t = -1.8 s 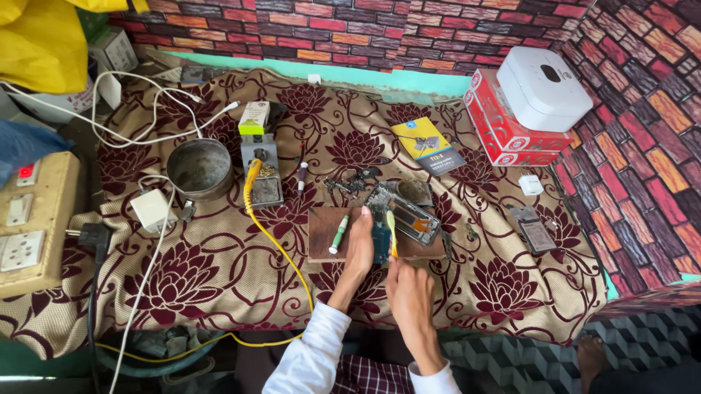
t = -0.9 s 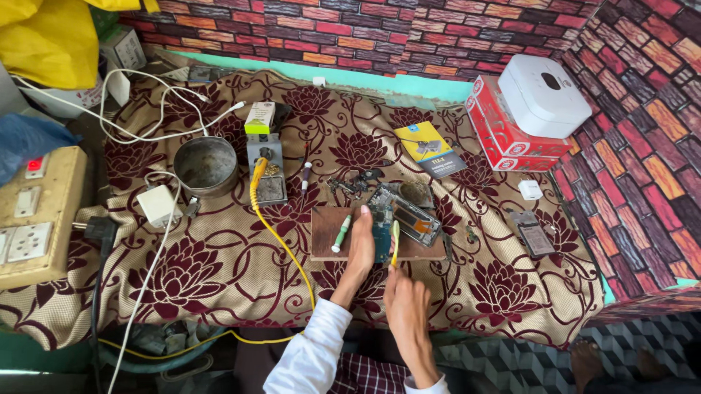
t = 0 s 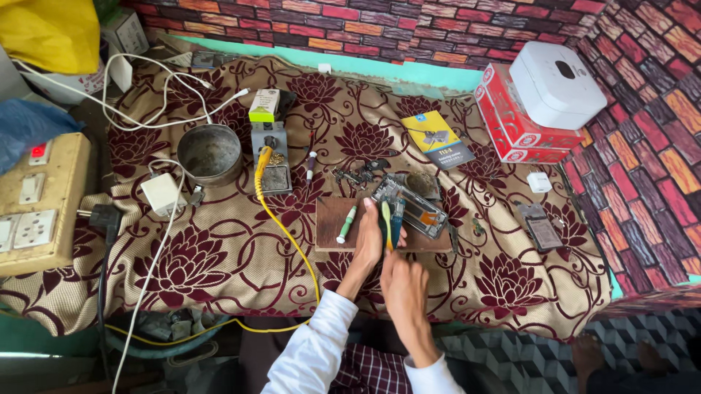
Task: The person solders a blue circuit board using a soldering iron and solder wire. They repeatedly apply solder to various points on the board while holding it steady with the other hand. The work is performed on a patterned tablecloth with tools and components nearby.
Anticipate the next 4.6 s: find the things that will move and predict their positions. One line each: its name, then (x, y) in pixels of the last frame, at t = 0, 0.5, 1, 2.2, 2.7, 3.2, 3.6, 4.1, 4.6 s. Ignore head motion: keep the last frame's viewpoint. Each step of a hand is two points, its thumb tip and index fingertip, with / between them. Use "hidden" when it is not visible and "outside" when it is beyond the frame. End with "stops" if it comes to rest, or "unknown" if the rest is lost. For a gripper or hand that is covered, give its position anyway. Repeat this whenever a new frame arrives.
yellow toothbrush: (389, 239) (394, 236) (396, 232) (384, 249) (389, 240) (397, 238) (392, 250) (401, 246) (419, 225)
left hand: (364, 201)/(398, 230) (367, 203)/(398, 234) (368, 203)/(401, 235) (361, 198)/(397, 219) (361, 200)/(397, 224) (365, 199)/(398, 226) (361, 202)/(395, 223) (367, 202)/(398, 224) (368, 197)/(398, 215)
right hand: (388, 255)/(391, 272) (393, 253)/(394, 263) (396, 245)/(399, 259) (384, 260)/(388, 269) (389, 256)/(390, 264) (397, 254)/(398, 262) (391, 266)/(393, 271) (400, 262)/(401, 266) (409, 237)/(405, 243)

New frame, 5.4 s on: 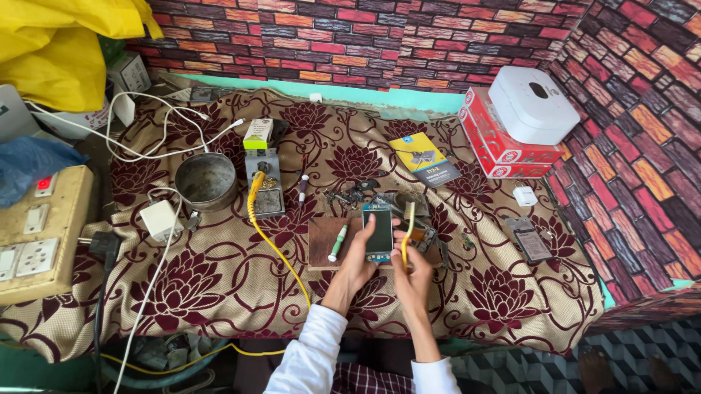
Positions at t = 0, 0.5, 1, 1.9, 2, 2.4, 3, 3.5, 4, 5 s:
yellow toothbrush: (406, 238) (408, 237) (405, 224) (435, 237) (423, 243) (396, 250) (400, 239) (396, 242) (389, 248) (389, 240)
left hand: (370, 214)/(398, 221) (362, 213)/(394, 231) (368, 216)/(396, 230) (390, 233)/(392, 221) (387, 232)/(387, 221) (387, 232)/(386, 220) (385, 233)/(380, 223) (384, 232)/(378, 221) (380, 230)/(376, 219) (379, 232)/(372, 216)
right hand: (395, 252)/(396, 238) (415, 248)/(415, 234) (414, 231)/(412, 220) (436, 249)/(433, 237) (427, 253)/(426, 243) (397, 259)/(398, 260) (398, 251)/(401, 263) (393, 254)/(396, 265) (390, 256)/(394, 264) (387, 251)/(395, 256)

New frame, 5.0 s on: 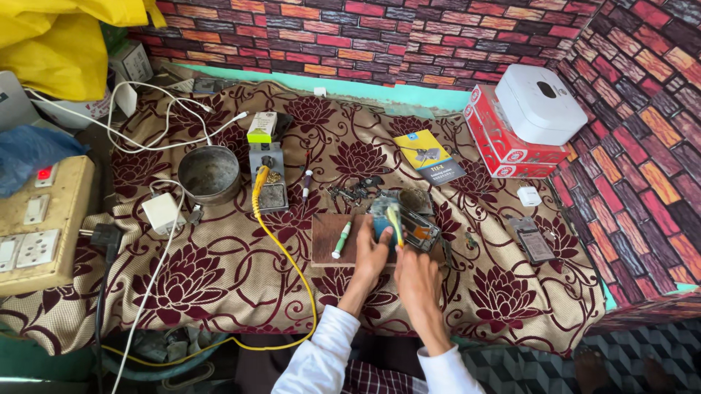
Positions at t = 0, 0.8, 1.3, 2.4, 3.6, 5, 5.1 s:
yellow toothbrush: (400, 239) (386, 250) (389, 252) (397, 233) (432, 227) (461, 232) (459, 230)
blue circuit board: (384, 220) (386, 221) (387, 221) (388, 221) (387, 225) (368, 243) (368, 243)
left hand: (390, 230)/(383, 214) (389, 229)/(386, 216) (391, 228)/(386, 214) (391, 233)/(375, 213) (399, 247)/(376, 217) (332, 237)/(335, 210) (333, 244)/(334, 209)
right hand: (399, 250)/(405, 255) (393, 260)/(401, 267) (395, 258)/(403, 265) (397, 243)/(402, 249) (414, 253)/(433, 225) (443, 251)/(459, 228) (447, 246)/(454, 233)

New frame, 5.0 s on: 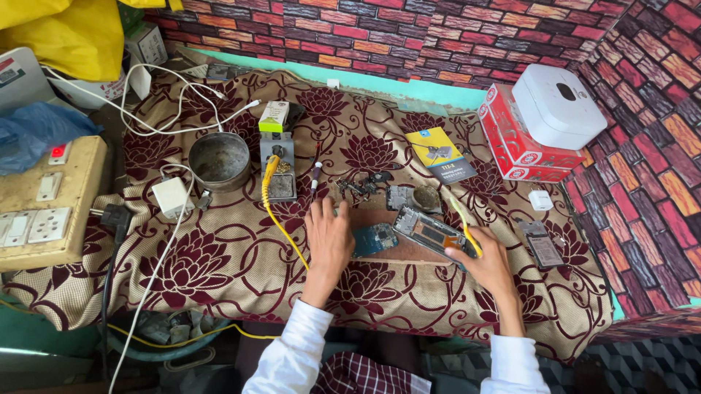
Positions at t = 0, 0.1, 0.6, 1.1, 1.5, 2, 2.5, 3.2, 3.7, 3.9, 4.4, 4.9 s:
yellow toothbrush: (468, 231) (466, 229) (491, 236) (472, 257) stops
green screwdriver with white cap: hidden hidden (360, 215) (337, 242) (234, 267) (211, 270) (216, 266) (216, 270) (216, 266) (230, 250) (345, 230) (346, 231)
yellow soldering iron: (272, 165) (272, 165) (272, 165) (272, 165) (272, 165) (286, 163) (283, 160) (272, 173) (304, 154) (364, 169) (469, 242) (461, 241)
left hand: (337, 231)/(341, 205) (337, 239)/(340, 203) (352, 219)/(352, 208) (356, 238)/(355, 238) (235, 254)/(238, 259) (210, 259)/(215, 263) (211, 256)/(217, 259) (215, 258)/(218, 262) (215, 257)/(218, 261) (234, 243)/(235, 245) (351, 228)/(352, 226) (352, 230)/(354, 230)
right hand: (448, 250)/(465, 228) (452, 246)/(459, 233) (483, 248)/(484, 250) (399, 216)/(408, 196) (272, 205)/(264, 164) (286, 167)/(284, 156) (285, 158)/(281, 155) (274, 188)/(269, 177) (310, 147)/(310, 155) (394, 168)/(390, 167) (504, 237)/(494, 244) (489, 236)/(479, 244)

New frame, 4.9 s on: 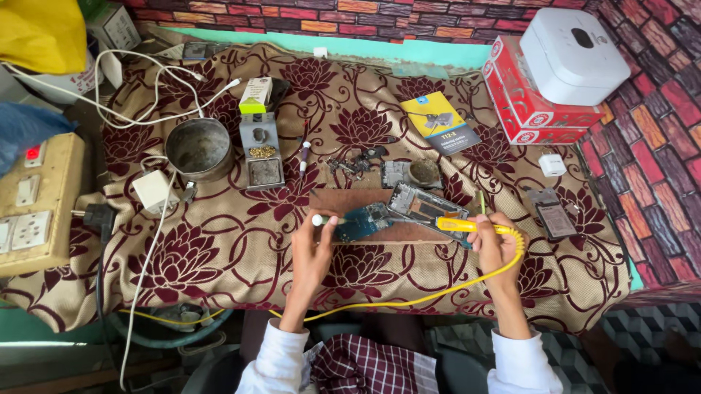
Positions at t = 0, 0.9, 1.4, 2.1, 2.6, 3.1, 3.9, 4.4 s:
green screwdriver with white cap: (329, 220) (324, 218) (321, 218) (322, 215) (340, 218) (344, 214) (345, 209) (345, 208)
yellow soldering iron: (451, 224) (430, 204) (438, 218) (444, 238) (445, 245) (447, 240) (443, 222) (443, 217)
left hand: (333, 219)/(335, 219) (332, 216)/(328, 219) (330, 214)/(327, 217) (329, 213)/(330, 215) (346, 216)/(349, 216) (350, 213)/(352, 213) stops
right hand: (481, 219)/(470, 226) (440, 190)/(449, 204) (446, 212)/(450, 222) (456, 233)/(459, 247) (458, 241)/(460, 255) (460, 236)/(460, 249) (454, 218)/(456, 226) (451, 212)/(456, 222)

